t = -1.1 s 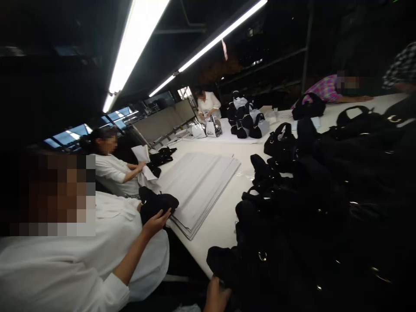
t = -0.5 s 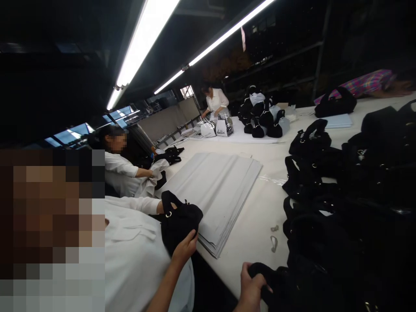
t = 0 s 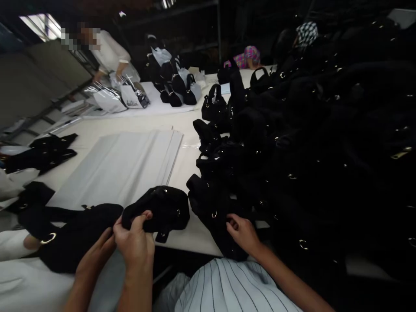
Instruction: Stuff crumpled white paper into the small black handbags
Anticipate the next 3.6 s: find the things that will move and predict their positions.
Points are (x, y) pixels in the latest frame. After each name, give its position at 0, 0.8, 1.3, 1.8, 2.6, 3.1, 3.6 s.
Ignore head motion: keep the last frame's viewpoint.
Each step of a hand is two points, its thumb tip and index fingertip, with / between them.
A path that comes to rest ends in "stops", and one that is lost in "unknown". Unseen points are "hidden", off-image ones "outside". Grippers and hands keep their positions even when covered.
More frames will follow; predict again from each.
small black handbag: (176, 216) (159, 200) (166, 209) (172, 218) (180, 214) (175, 223) (174, 222)
small black handbag: (205, 196) (200, 182) (166, 150) (186, 150) stops
right hand: (229, 224)/(226, 221) (204, 199)/(197, 185) (168, 149)/(159, 135) (178, 183)/(171, 174) (185, 210)/(187, 204) (185, 223)/(183, 205) (194, 213)/(191, 201)

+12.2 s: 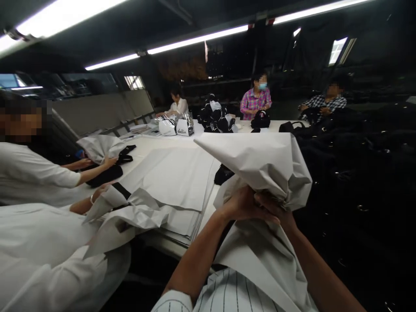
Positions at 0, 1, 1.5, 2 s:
crumpled white paper sheet: (260, 191) (274, 176) (245, 156) (266, 181)
left hand: (277, 220)/(272, 184) (278, 217)/(276, 200) (229, 174)/(236, 168) (258, 193)/(263, 191)

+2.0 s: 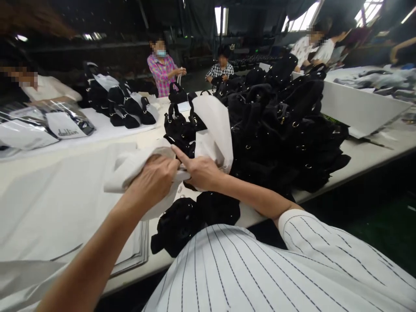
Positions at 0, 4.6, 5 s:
small black handbag: (177, 225) (167, 239) (174, 239)
crumpled white paper sheet: (179, 160) (189, 195) (189, 202)
left hand: (174, 176)/(180, 171) (147, 263)/(152, 257) (175, 224)/(179, 207)

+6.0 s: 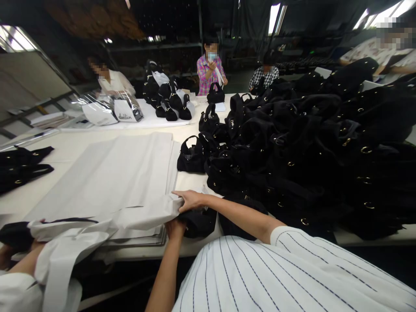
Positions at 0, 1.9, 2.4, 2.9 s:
crumpled white paper sheet: (170, 206) (201, 206) (202, 203) hidden
left hand: (184, 214)/(183, 209) (181, 216)/(181, 210) (180, 210)/(181, 209) (177, 216)/(173, 212)
right hand: (181, 214)/(173, 194) (190, 218)/(190, 218) (193, 224)/(187, 225) unknown

